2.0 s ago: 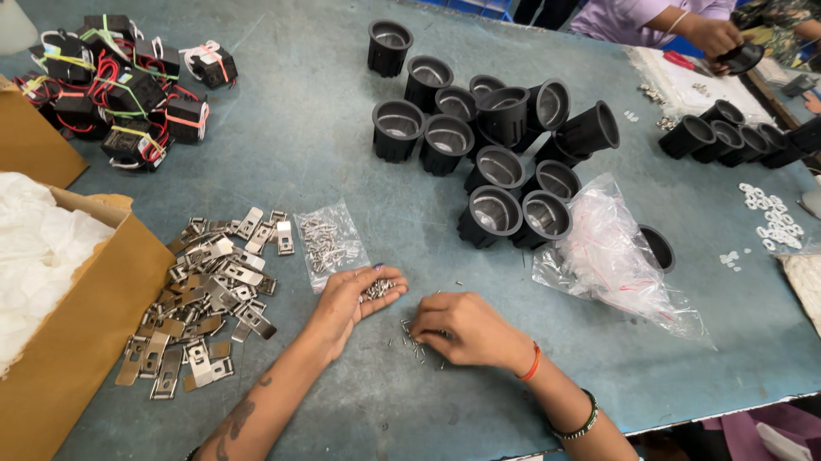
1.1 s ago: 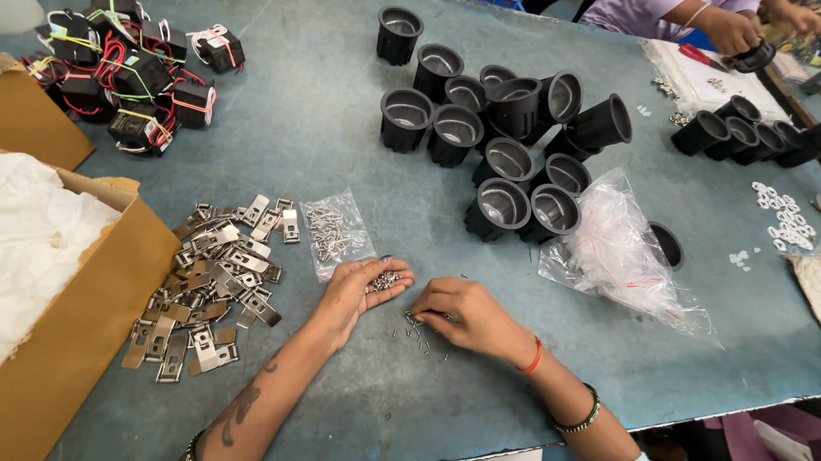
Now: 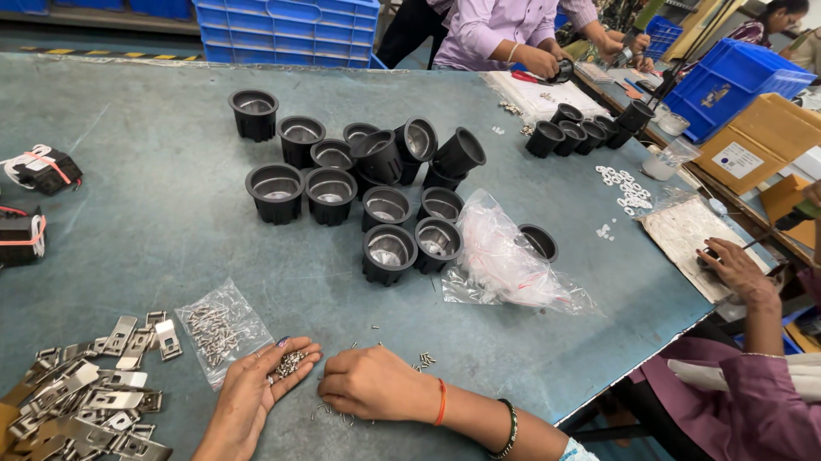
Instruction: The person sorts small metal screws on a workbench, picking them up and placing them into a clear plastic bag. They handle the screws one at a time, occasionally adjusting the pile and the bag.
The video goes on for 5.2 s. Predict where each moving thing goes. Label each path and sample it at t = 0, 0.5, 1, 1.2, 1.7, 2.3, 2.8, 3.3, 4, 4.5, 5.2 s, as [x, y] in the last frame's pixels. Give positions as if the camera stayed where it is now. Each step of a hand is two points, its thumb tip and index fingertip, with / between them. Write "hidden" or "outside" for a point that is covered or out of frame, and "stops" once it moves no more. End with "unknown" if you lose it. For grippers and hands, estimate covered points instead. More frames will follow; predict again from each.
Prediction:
handful of small metal screws: [289, 365] [310, 380] [302, 368] [292, 361] [304, 356] [309, 358] [336, 373] [322, 362] [305, 355] stops
left hand: [277, 343]/[304, 347] [305, 354]/[327, 364] [289, 345]/[317, 351] [284, 341]/[309, 343] [300, 335]/[323, 339] [306, 333]/[329, 337] [335, 347]/[356, 356] [318, 339]/[340, 346] [300, 333]/[322, 336] stops
right hand: [330, 405]/[328, 395] [333, 378]/[321, 362] [337, 380]/[327, 373] [337, 385]/[329, 379] [367, 387]/[360, 384] [380, 421]/[379, 418] [359, 377]/[354, 368] [354, 373]/[350, 364] [365, 331]/[364, 323] [373, 338]/[360, 326] [352, 422]/[329, 424]

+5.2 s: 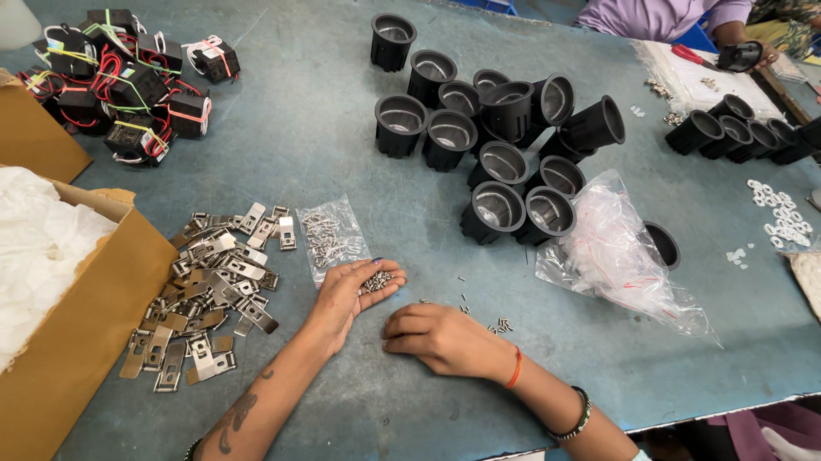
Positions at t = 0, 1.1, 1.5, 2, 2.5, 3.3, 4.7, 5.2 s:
handful of small metal screws: [376, 282] [373, 283] [372, 282] [366, 283] [366, 283] [362, 282] [354, 284] [355, 284]
left hand: [375, 261]/[394, 269] [372, 263]/[391, 271] [369, 262]/[388, 269] [365, 263]/[384, 269] [362, 263]/[382, 270] [359, 261]/[380, 270] stops
right hand: [409, 355]/[389, 349] [432, 296]/[423, 285] [400, 336]/[391, 323] [392, 338]/[389, 332] [390, 338]/[387, 331] [386, 335]/[383, 330] stops

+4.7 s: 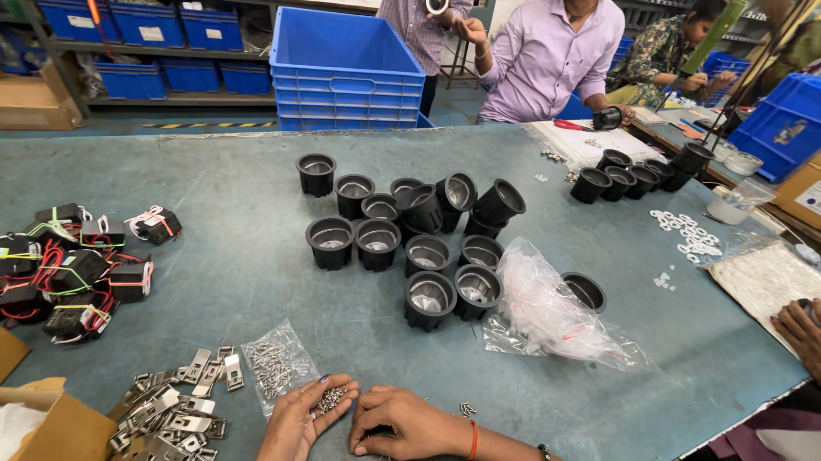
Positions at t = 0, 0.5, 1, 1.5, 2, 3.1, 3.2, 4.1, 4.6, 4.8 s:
handful of small metal screws: [328, 401] [329, 401] [330, 399] [330, 398] [331, 395] [336, 394] [335, 394] [349, 391] [345, 395] [341, 398]
left hand: [324, 376]/[346, 378] [324, 375]/[347, 378] [325, 374]/[348, 376] [326, 372]/[348, 374] [325, 371]/[348, 372] [330, 371]/[354, 375] [329, 372]/[352, 376] [343, 371]/[364, 373] [341, 374]/[362, 377] [336, 376]/[358, 379]
right hand: [360, 456]/[358, 450] [360, 456]/[359, 452] [360, 453]/[359, 449] [359, 453]/[359, 448] [361, 450]/[359, 446] [366, 447]/[361, 443] [365, 448]/[361, 443] [382, 417]/[374, 419] [379, 422]/[368, 424] [374, 426]/[364, 427]

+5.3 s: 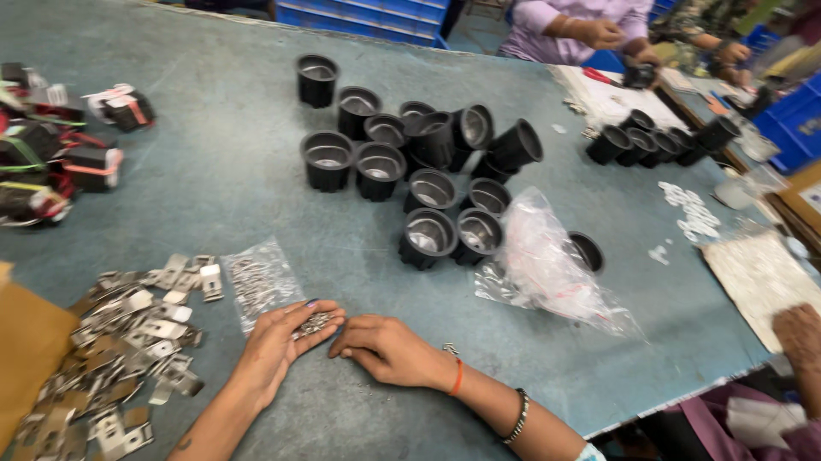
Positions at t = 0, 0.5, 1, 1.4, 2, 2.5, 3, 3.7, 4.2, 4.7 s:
handful of small metal screws: [313, 323] [328, 321] [328, 321] [320, 303] [304, 295] [296, 292] stops
left hand: [308, 305]/[330, 308] [327, 300]/[348, 306] [329, 299]/[350, 305] [322, 274]/[346, 278] [302, 262]/[320, 248] [293, 268]/[308, 247] [292, 266]/[305, 243] [292, 279]/[304, 257] [290, 284]/[302, 264] [292, 278]/[304, 256]
right hand: [346, 356]/[335, 355] [360, 351]/[350, 351] [361, 351]/[351, 351] [358, 329]/[350, 330] [347, 319]/[337, 318] [349, 324]/[336, 322] [349, 328]/[338, 323] [345, 335]/[333, 331] stops

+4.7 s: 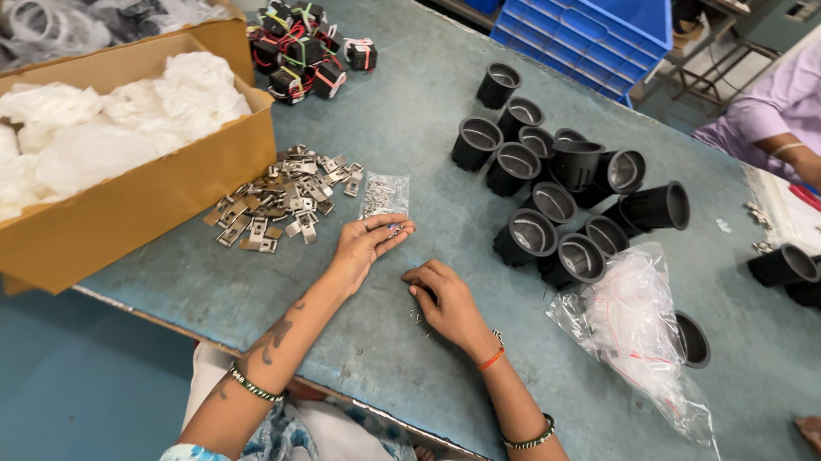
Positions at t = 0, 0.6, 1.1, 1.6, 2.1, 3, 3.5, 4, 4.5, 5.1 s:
handful of small metal screws: [394, 230] [385, 228] [393, 248] [396, 263] [384, 264] stops
small empty clear plastic bag: hidden hidden hidden hidden hidden hidden hidden hidden [656, 389] [681, 407]
left hand: [401, 215]/[417, 205] [399, 207]/[415, 200] [410, 225]/[425, 235] [410, 250]/[428, 251] [399, 248]/[413, 257] [393, 239]/[409, 250] [387, 240]/[401, 252] stops
right hand: [412, 289]/[407, 279] [412, 269]/[401, 264] [461, 245]/[450, 238] [573, 280]/[574, 267] [690, 393]/[683, 388] [647, 372]/[645, 374] [642, 368]/[637, 366] [677, 363]/[640, 373] [674, 389]/[679, 393] [737, 419]/[761, 404]

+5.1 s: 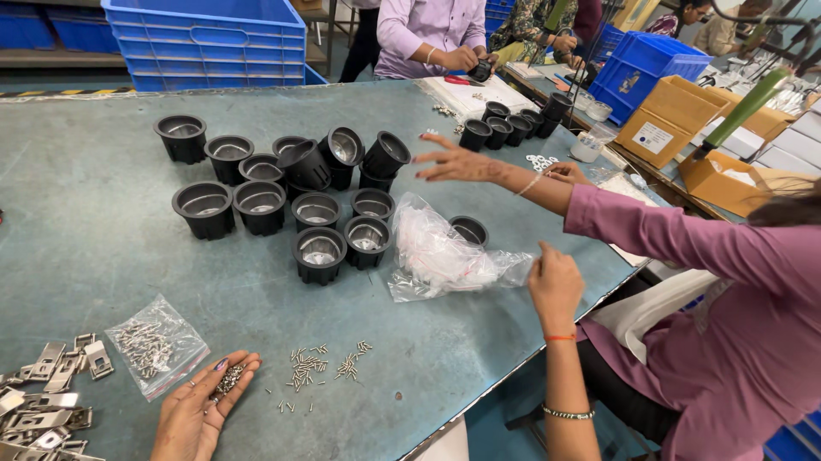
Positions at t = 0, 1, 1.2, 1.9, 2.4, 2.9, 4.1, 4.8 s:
handful of small metal screws: [228, 379] [264, 345] [261, 352] [250, 361] [238, 362] [250, 363] [229, 360] [253, 364]
small empty clear plastic bag: [511, 268] [313, 263] [308, 282] [255, 324] [273, 323] [266, 331] [245, 323] [263, 293]
left hand: [219, 360]/[245, 353] [261, 313]/[280, 310] [257, 318]/[270, 323] [289, 341]/[288, 330] [275, 338]/[276, 335] [286, 345]/[288, 343] [261, 340]/[266, 337] [249, 330]/[268, 320]
right hand: [535, 248]/[537, 229] [336, 238]/[331, 217] [327, 262]/[323, 252] [289, 322]/[287, 323] [295, 302]/[304, 317] [285, 327]/[278, 316] [273, 324]/[274, 311] [268, 309]/[284, 308]

